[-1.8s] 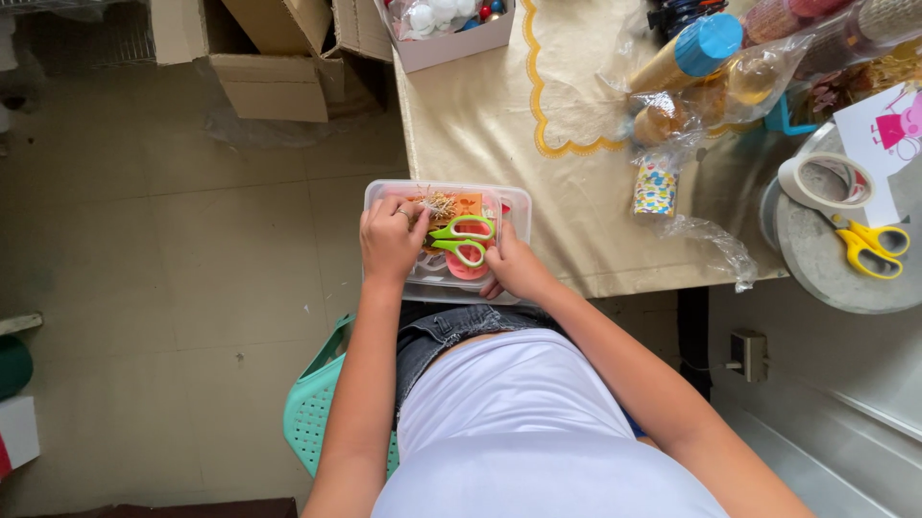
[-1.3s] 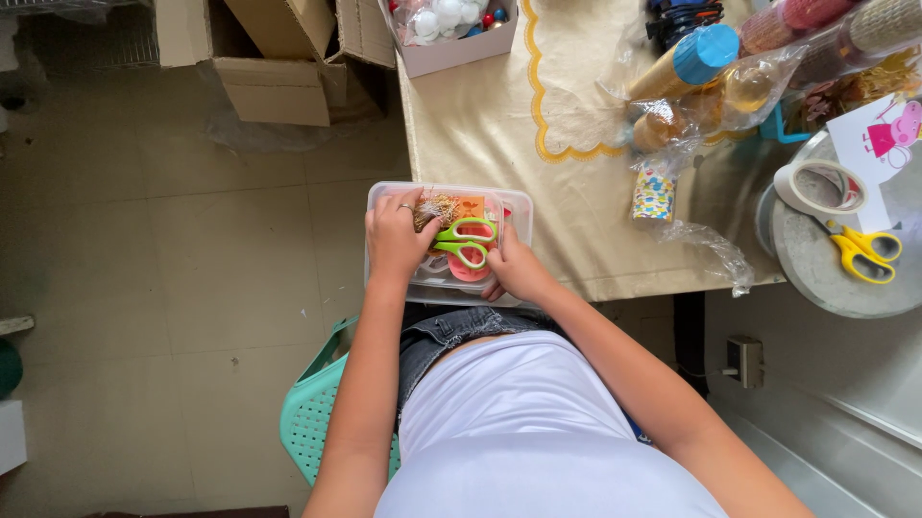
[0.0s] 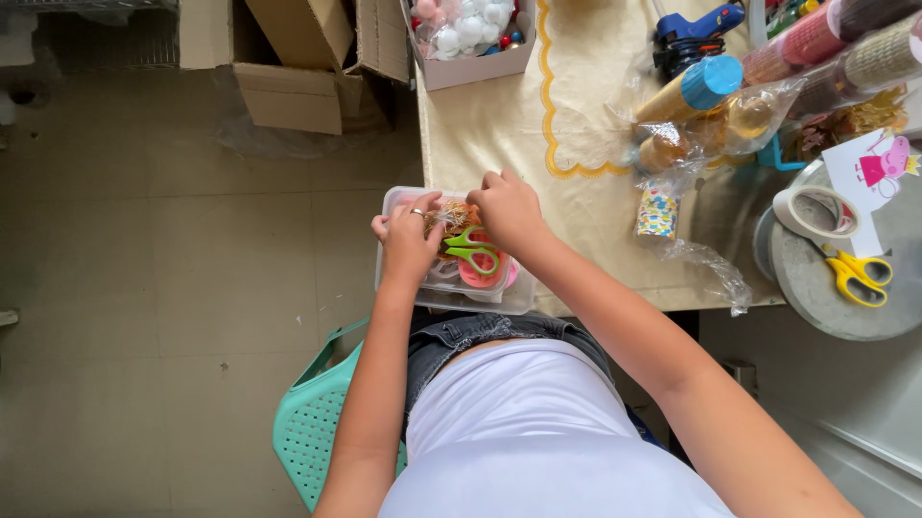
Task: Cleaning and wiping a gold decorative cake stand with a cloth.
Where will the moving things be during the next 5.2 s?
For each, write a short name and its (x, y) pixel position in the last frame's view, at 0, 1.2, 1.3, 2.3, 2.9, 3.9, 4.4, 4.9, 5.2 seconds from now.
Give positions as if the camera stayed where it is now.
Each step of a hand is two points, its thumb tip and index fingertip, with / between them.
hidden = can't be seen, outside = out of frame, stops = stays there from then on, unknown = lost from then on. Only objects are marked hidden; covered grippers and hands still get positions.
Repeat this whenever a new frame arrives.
bundle of gold twist ties: (452, 216) (445, 219) (443, 219) (447, 217) (465, 218) (484, 215) (473, 212) (463, 209) (457, 208)
left hand: (442, 225)/(438, 196) (418, 215)/(409, 219) (418, 216)/(411, 217) (437, 241)/(422, 225) (457, 219)/(454, 216) (500, 231)/(496, 204) (505, 245)/(512, 222) (511, 235)/(508, 210) (482, 225)/(478, 212)
right hand: (483, 211)/(471, 205) (470, 215)/(473, 210) (464, 215)/(466, 210) (569, 242)/(565, 235) (563, 264)/(559, 257) (482, 285)/(470, 250) (483, 270)/(492, 266) (566, 240)/(568, 234) (700, 241)/(706, 242)

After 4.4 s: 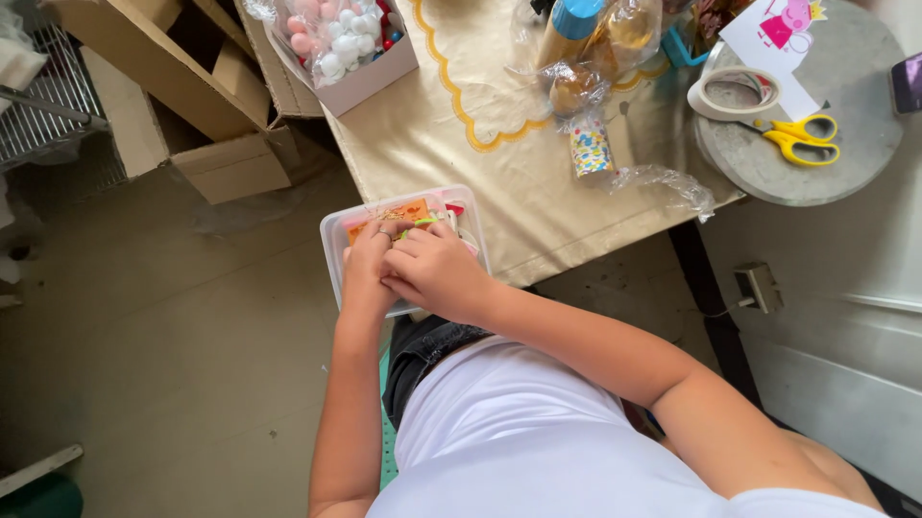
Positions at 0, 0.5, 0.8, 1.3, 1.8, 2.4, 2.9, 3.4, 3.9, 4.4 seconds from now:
clear plastic container of craft supplies: (405, 248) (405, 248) (405, 248) (401, 255) (400, 259) (402, 259) (403, 263) (403, 260) (409, 262) (360, 251)
left hand: (409, 251)/(410, 227) (417, 239)/(407, 217) (392, 239)/(386, 227) (334, 255)/(311, 242) (324, 253)/(324, 249) (329, 251)/(331, 251) (338, 261)/(323, 256) (336, 257)/(323, 253) (342, 277)/(343, 268) (293, 261)/(291, 249)
right hand: (387, 282)/(392, 275) (463, 227)/(464, 220) (608, 183)/(615, 182) (557, 224)/(565, 202) (460, 263)/(462, 238) (470, 260)/(465, 249) (470, 266)/(465, 251) (476, 263)/(467, 252) (476, 245)/(468, 237) (456, 249)/(453, 235)

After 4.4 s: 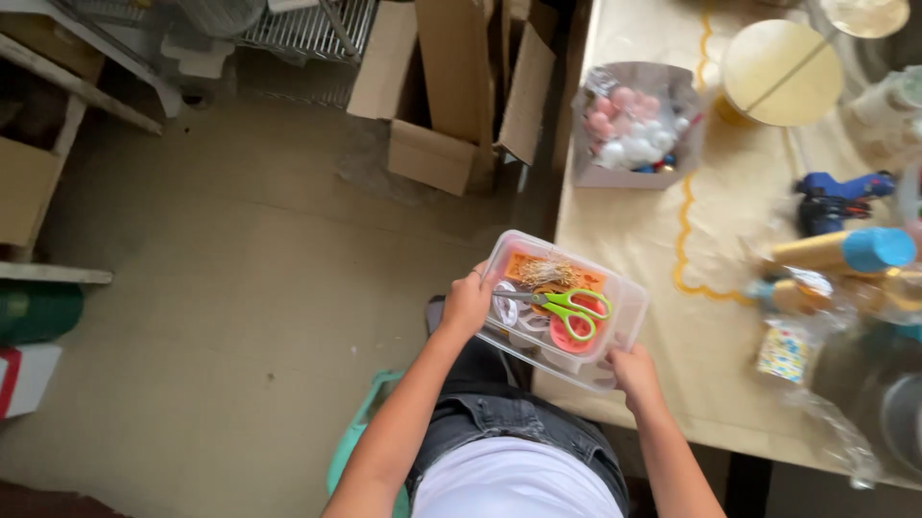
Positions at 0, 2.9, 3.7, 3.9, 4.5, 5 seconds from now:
clear plastic container of craft supplies: (559, 311) outside outside outside hidden hidden
teal plastic stool: (363, 446) (363, 446) (363, 446) (363, 446) (422, 501) outside
left hand: (489, 275)/(488, 262) outside (275, 125)/(270, 110) (284, 152)/(292, 150) (334, 208)/(341, 203) (457, 281)/(464, 269)
right hand: (610, 351)/(610, 334) (405, 264)/(404, 266) (534, 254)/(555, 276) (505, 281)/(523, 306) (416, 385)/(413, 389) (454, 475)/(453, 471)

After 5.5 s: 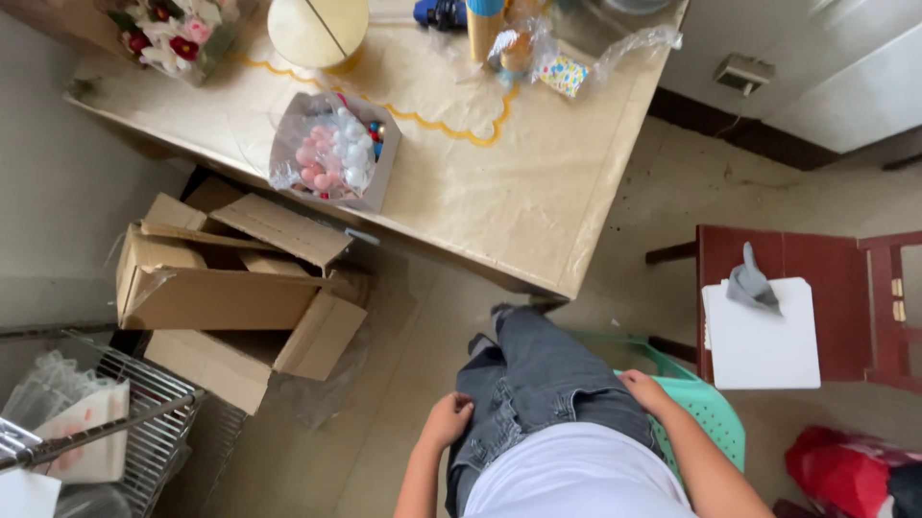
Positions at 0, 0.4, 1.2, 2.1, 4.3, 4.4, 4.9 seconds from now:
teal plastic stool: (689, 417) (687, 412) (624, 405) (615, 296) hidden hidden hidden
gray cloth: (751, 283) (751, 283) (751, 283) (751, 283) (686, 321) (666, 318) (531, 217)
left hand: (469, 401)/(465, 394) (478, 314)/(476, 298) (501, 239)/(490, 211) (512, 244)/(504, 214) (515, 302)/(487, 280) (519, 300)/(490, 278) (502, 292)/(489, 274)
right hand: (622, 373)/(619, 375) (629, 377)/(634, 375) (563, 392)/(566, 393) (578, 294)/(583, 293) (686, 325)/(686, 327) (671, 298)/(671, 301) (512, 241)/(502, 227)

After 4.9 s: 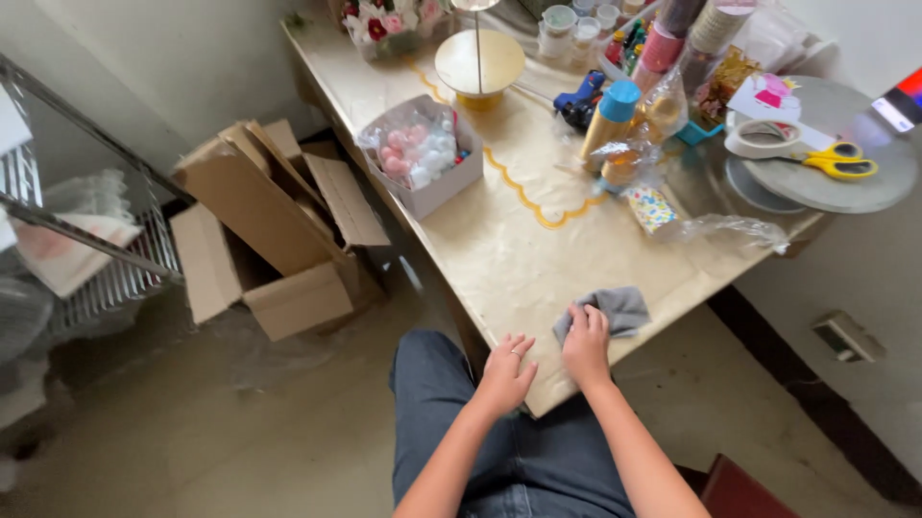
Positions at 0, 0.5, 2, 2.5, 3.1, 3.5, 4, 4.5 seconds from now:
gold two-tier cake stand: (480, 62) (480, 62) (475, 57) (477, 69) (522, 109) (521, 200) (520, 318) (498, 341)
left hand: (533, 365)/(531, 340) (473, 233)/(463, 202) (494, 93)/(487, 74) (496, 74)/(490, 70) (511, 77)/(520, 82) (510, 202)/(517, 197) (489, 325)/(504, 328) (486, 360)/(499, 363)
right hand: (573, 326)/(572, 305) (563, 322)/(585, 295) (554, 321)/(577, 291) (554, 320)/(576, 291) (554, 319)/(576, 289) (557, 317)/(579, 289) (545, 329)/(576, 296) (584, 329)/(594, 314)

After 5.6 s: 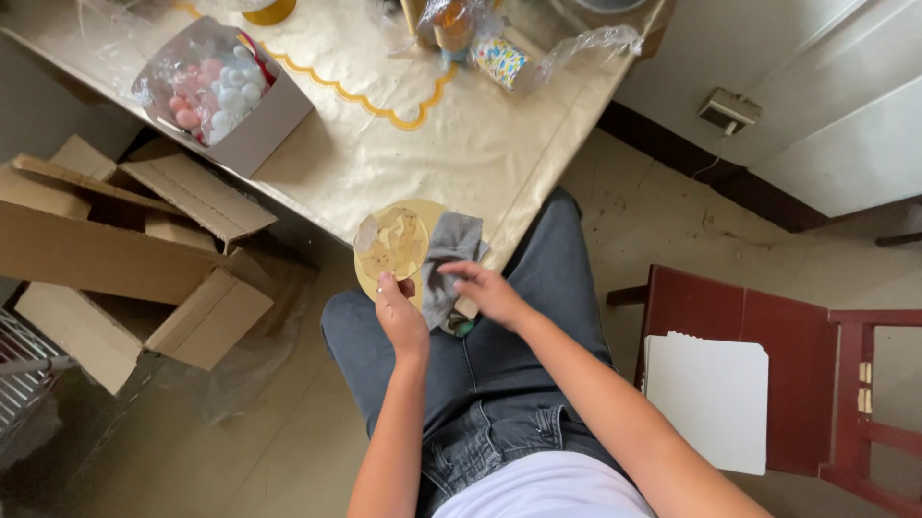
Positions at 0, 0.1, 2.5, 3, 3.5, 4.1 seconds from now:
gray cloth: (449, 262) (441, 257) (441, 257) (441, 257) (441, 257) (434, 228)
right hand: (456, 286)/(442, 271) (487, 259)/(475, 248) unknown

